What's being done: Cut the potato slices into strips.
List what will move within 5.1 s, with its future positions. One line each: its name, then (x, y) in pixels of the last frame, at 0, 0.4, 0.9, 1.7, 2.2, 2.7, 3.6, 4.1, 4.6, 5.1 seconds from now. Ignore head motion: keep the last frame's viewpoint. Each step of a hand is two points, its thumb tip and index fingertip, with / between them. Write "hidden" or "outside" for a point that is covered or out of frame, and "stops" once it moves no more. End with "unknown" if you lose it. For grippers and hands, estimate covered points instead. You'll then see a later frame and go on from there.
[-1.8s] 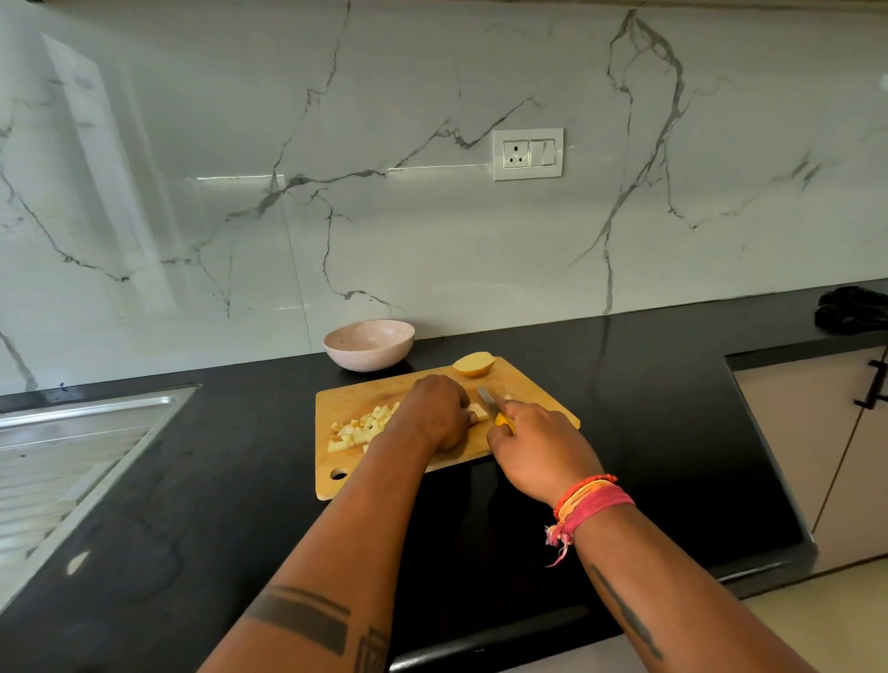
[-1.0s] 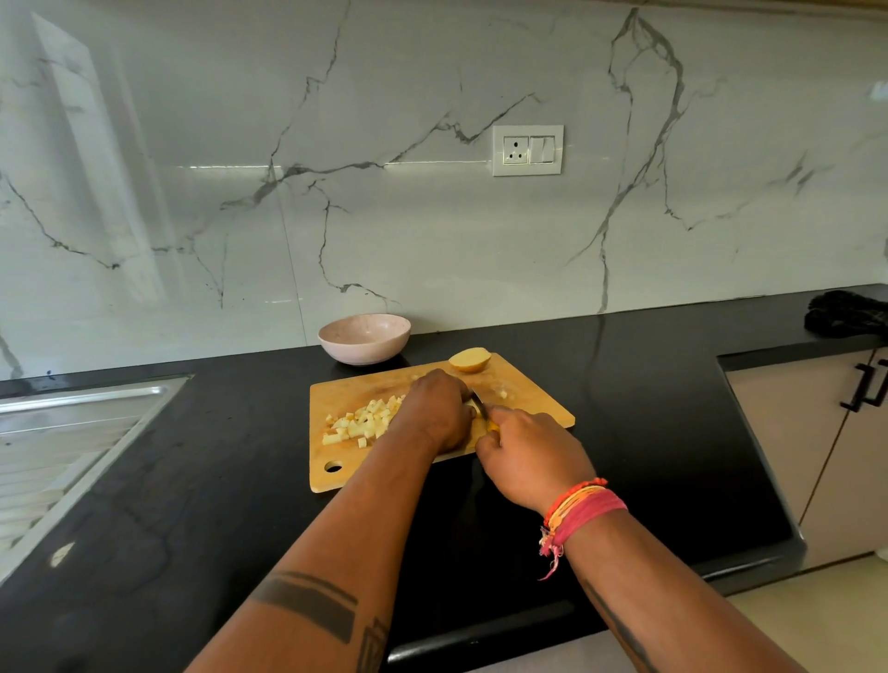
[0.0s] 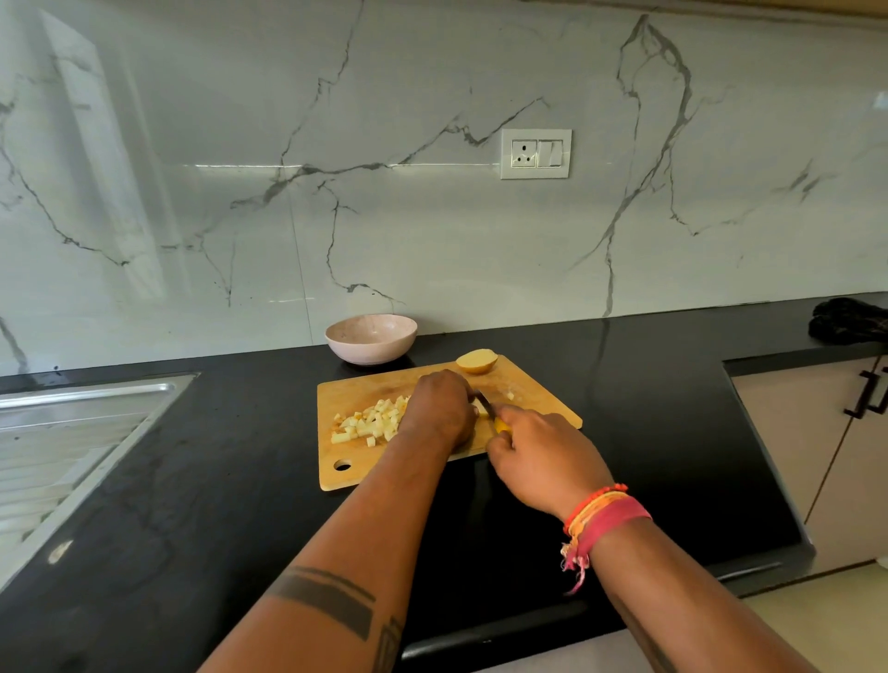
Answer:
yellow-handled knife: (494, 418) (491, 427) (489, 419) (525, 407) (504, 430) (493, 421) (483, 418) (495, 441) (471, 413) (503, 419)
left hand: (471, 400)/(467, 392) (466, 399)/(465, 398) (461, 403)/(460, 395) (492, 399)/(470, 389) (478, 405)/(475, 387) (470, 402)/(471, 397) (462, 407)/(463, 401) (460, 398)/(458, 396) (450, 406)/(450, 405) (452, 385)/(454, 386)
right hand: (496, 428)/(485, 405) (491, 442)/(483, 429) (490, 431)/(479, 410) (529, 420)/(518, 385) (505, 440)/(494, 413) (494, 431)/(486, 413) (483, 429)/(477, 414) (499, 458)/(485, 421) (470, 427)/(467, 426) (506, 433)/(496, 410)

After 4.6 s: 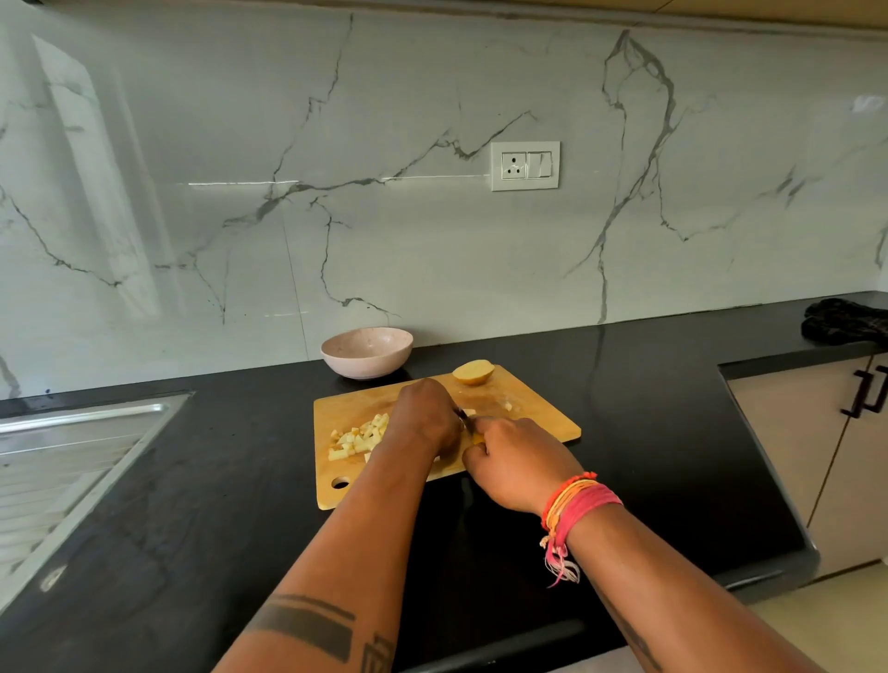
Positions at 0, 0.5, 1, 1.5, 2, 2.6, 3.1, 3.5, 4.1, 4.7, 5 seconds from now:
yellow-handled knife: (469, 426) (500, 431) (449, 443) (478, 399) (500, 401) (497, 414) (487, 423) (499, 441) (508, 439) (518, 432) (505, 441)
potato slices: (468, 413) (467, 420) (433, 436) (439, 447) (471, 413) (472, 418) (472, 418) (471, 416) (473, 418) (488, 414) (486, 414)
left hand: (447, 419)/(448, 418) (449, 398)/(451, 398) (411, 378)/(426, 370) (447, 395)/(431, 390) (466, 409)/(473, 393) (472, 407)/(467, 403) (466, 405)/(471, 402) (468, 406)/(466, 406) (464, 407)/(472, 395) (468, 414)/(484, 396) (468, 407)/(469, 401)
right hand: (468, 441)/(465, 439) (504, 446)/(494, 422) (445, 452)/(444, 444) (479, 402)/(472, 375) (500, 405)/(496, 379) (498, 418)/(493, 391) (486, 432)/(479, 421) (504, 455)/(490, 427) (507, 451)/(495, 422) (525, 443)/(510, 419) (509, 450)/(498, 425)

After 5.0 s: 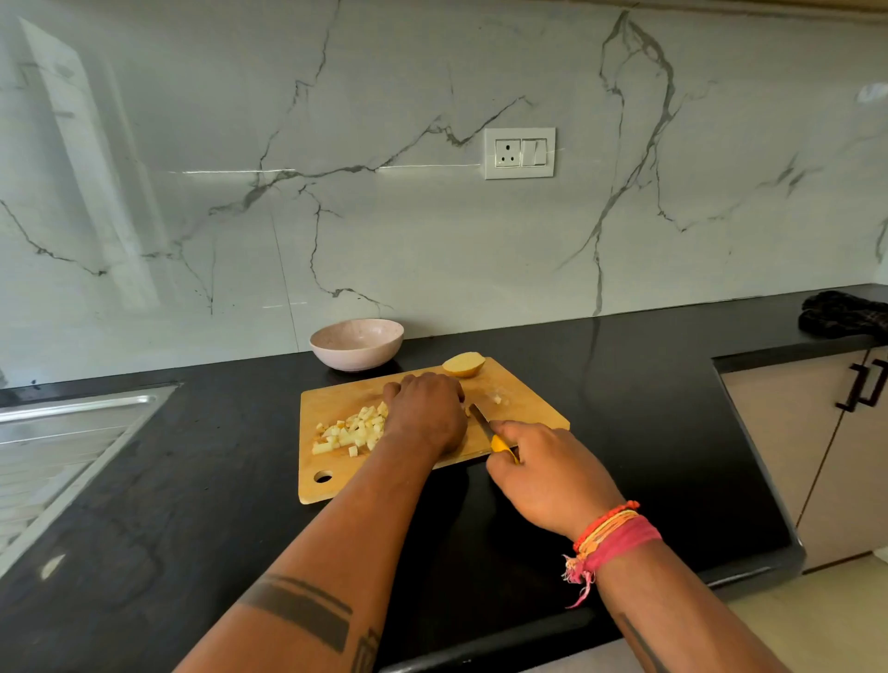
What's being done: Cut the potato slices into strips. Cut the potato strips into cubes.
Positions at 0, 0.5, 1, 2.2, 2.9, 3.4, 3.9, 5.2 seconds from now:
yellow-handled knife: (491, 434) (503, 428) (491, 426) (471, 422) (461, 433) (453, 402) (484, 387) (521, 343)
potato slices: (474, 407) (470, 408) (466, 409) hidden (438, 420) (422, 438) (422, 438) hidden
potato half: (463, 364) (463, 364) (463, 364) (463, 364) (463, 364) (463, 364) (463, 364) (486, 357)
left hand: (457, 400)/(457, 394) (464, 397)/(471, 394) (456, 398)/(461, 392) (450, 397)/(450, 397) (422, 379)/(430, 380) (408, 366)/(408, 355) (431, 374)/(441, 365) (495, 382)/(479, 346)
right hand: (495, 444)/(484, 418) (502, 436)/(494, 408) (492, 435)/(483, 405) (470, 436)/(465, 434) (453, 454)/(451, 442) (470, 405)/(448, 383) (497, 388)/(481, 371) (524, 345)/(514, 345)

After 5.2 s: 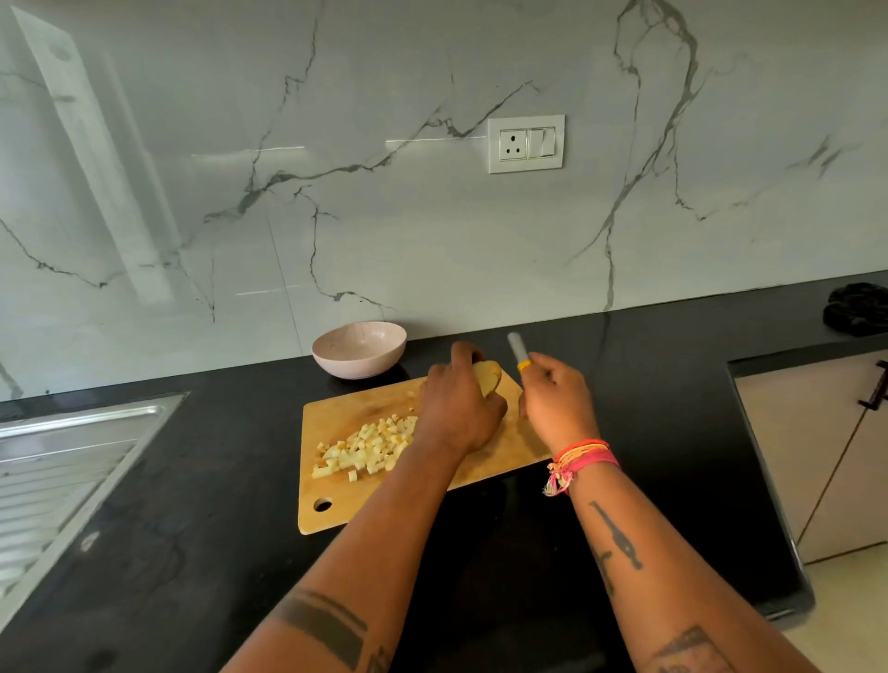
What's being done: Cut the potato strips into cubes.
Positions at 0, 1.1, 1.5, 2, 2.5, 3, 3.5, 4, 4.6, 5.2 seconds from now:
yellow-handled knife: (523, 361) (521, 405) (515, 410) (509, 421) (497, 413) (506, 439) (510, 433) (492, 409) (519, 439) (481, 401)
potato half: (487, 376) (473, 397) (486, 415) (488, 416) (491, 423) (489, 421) (490, 420) (487, 421) (490, 420) (483, 420)
left hand: (496, 401)/(479, 363) (482, 412)/(476, 377) (473, 427)/(480, 391) (483, 417)/(489, 390) (478, 413)/(491, 389) (480, 414)/(487, 389) (479, 413)/(486, 388) (474, 412)/(486, 391) (479, 416)/(480, 391) (470, 409)/(482, 390)
right hand: (526, 364)/(516, 361) (523, 421)/(521, 414) (517, 426)/(518, 402) (511, 437)/(512, 400) (498, 435)/(495, 392) (507, 468)/(503, 421) (511, 450)/(505, 407) (491, 421)/(483, 400) (522, 458)/(515, 412) (487, 419)/(476, 395)

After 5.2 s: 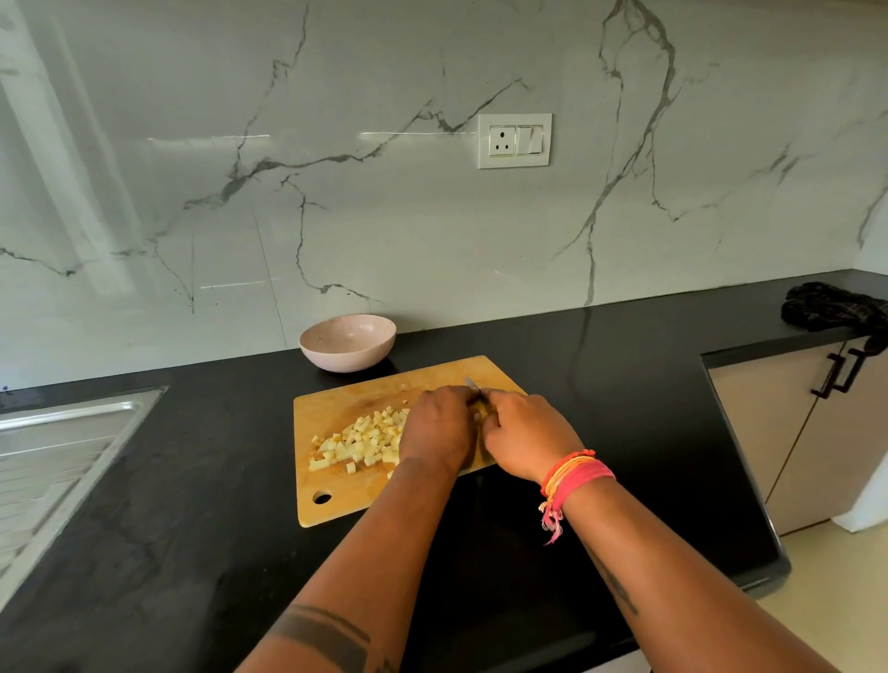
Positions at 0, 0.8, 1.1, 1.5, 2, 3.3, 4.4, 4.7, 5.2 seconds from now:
yellow-handled knife: (479, 393) (508, 420) (481, 400) (487, 420) (496, 419) (484, 414) (490, 424) (472, 406) (472, 425)
left hand: (467, 400)/(478, 382) (470, 402)/(470, 380) (464, 398)/(473, 380) (468, 398)/(468, 380) (467, 401)/(466, 380) (460, 401)/(462, 383) (458, 401)/(456, 385) (450, 399)/(454, 389) (449, 403)/(452, 388)
right hand: (485, 409)/(473, 386) (513, 436)/(501, 395) (484, 413)/(471, 395) (493, 446)/(480, 417) (501, 435)/(491, 395) (487, 427)/(475, 394) (496, 443)/(484, 402) (475, 418)/(463, 391) (476, 448)/(463, 421)

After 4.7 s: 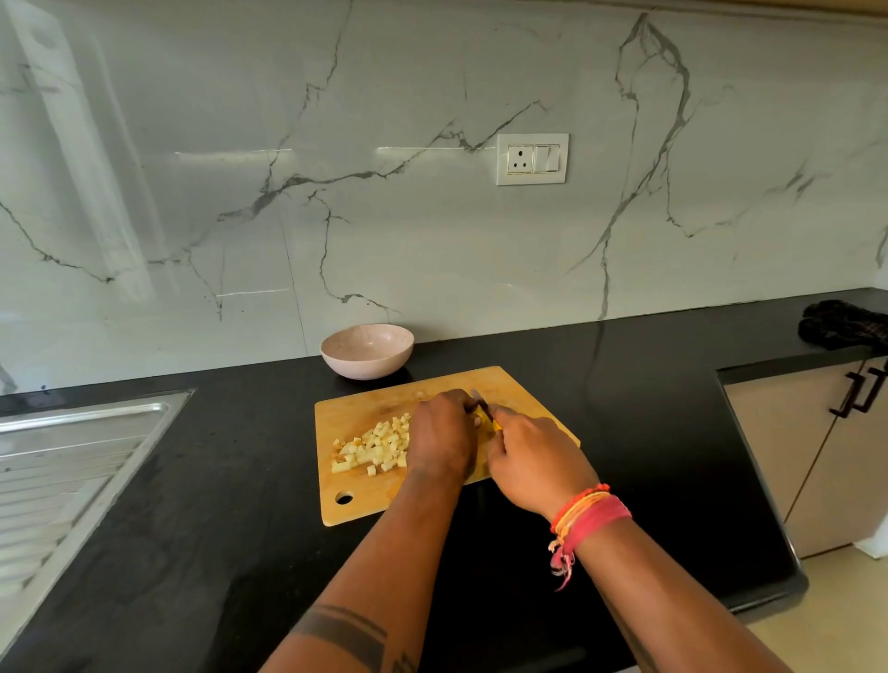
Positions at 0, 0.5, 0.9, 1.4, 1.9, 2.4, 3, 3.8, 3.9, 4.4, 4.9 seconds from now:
yellow-handled knife: (490, 415) (489, 433) (506, 438) (472, 412) (499, 458) (482, 427) (492, 450) (508, 437) (508, 437) (485, 422) (505, 447)
right hand: (493, 427)/(481, 400) (493, 456)/(481, 429) (512, 460)/(500, 417) (481, 422)/(467, 413) (506, 477)/(491, 437) (487, 445)/(476, 410) (503, 468)/(481, 436) (515, 448)/(500, 413) (514, 451)/(501, 414) (489, 440)/(478, 405) (509, 465)/(496, 424)

